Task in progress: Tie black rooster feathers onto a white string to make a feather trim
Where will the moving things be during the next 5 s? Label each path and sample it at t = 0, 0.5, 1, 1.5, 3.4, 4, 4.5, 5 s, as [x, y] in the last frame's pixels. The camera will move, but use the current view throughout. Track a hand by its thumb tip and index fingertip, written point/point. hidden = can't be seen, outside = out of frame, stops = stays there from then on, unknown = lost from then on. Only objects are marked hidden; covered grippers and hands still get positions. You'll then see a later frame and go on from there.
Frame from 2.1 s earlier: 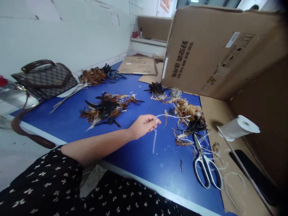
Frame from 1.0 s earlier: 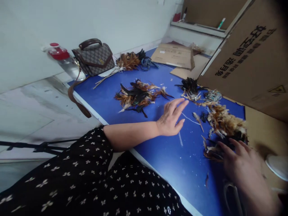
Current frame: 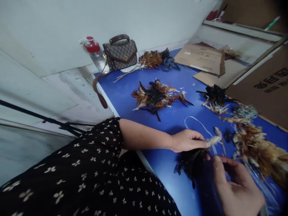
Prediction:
large bundle of black feathers: [197, 156] [190, 160] [188, 156] [188, 156] [188, 158] [188, 158] [187, 154] [187, 157]
left hand: [217, 148]/[207, 148] [208, 154]/[204, 152] [205, 153]/[203, 148] [206, 154]/[203, 149] [208, 158]/[204, 155] [206, 160]/[203, 153] [204, 146]/[200, 143] [207, 156]/[204, 151]
right hand: [216, 158]/[219, 158] [209, 155]/[209, 155] [207, 155]/[209, 157] [209, 156]/[210, 157] [217, 156]/[219, 157] unknown

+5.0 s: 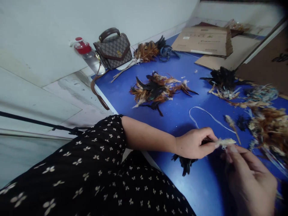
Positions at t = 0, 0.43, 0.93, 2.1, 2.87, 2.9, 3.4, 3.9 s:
left hand: [219, 149]/[214, 143] [218, 148]/[214, 142] [218, 147]/[213, 139] [218, 149]/[212, 142] [221, 154]/[216, 146] [221, 154]/[216, 146] [211, 151]/[211, 151] [213, 148]/[210, 143]
right hand: [225, 149]/[227, 146] [226, 151]/[226, 152] [229, 148]/[231, 144] [221, 152]/[229, 149] [220, 148]/[224, 148] [220, 148]/[223, 148] [226, 152]/[229, 154] [215, 149]/[221, 146]

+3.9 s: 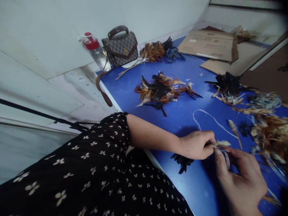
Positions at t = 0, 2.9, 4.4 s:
large bundle of black feathers: [197, 153] [211, 154] hidden
left hand: [216, 151]/[213, 146] [230, 144]/[217, 134] [230, 136]/[217, 135]
right hand: [218, 153]/[224, 150] [227, 155]/[235, 154] unknown

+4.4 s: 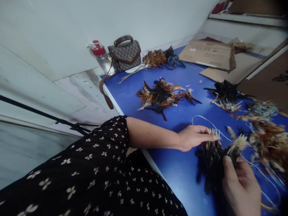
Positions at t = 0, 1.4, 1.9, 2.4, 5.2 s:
large bundle of black feathers: hidden hidden hidden [244, 168] [222, 155]
small bunch of black feathers: [210, 155] [210, 168] [207, 138] [195, 151] [193, 158]
left hand: [227, 141]/[215, 140] [235, 162]/[221, 155] [216, 116]/[207, 121] [231, 141]/[221, 146] [234, 156]/[224, 162]

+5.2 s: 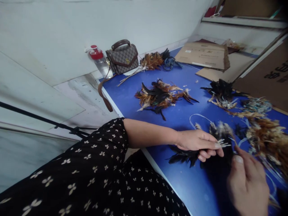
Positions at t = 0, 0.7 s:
small bunch of black feathers: [193, 155] [192, 161]
left hand: [230, 150]/[222, 157] [232, 165]/[219, 161]
right hand: [236, 158]/[235, 147] [223, 161]/[226, 148]

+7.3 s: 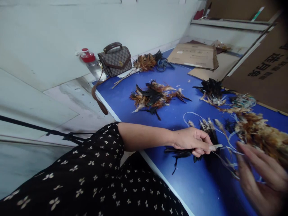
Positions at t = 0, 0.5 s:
long white string: [230, 150] [227, 157]
right hand: [231, 159]/[234, 143] [214, 155]/[220, 140]

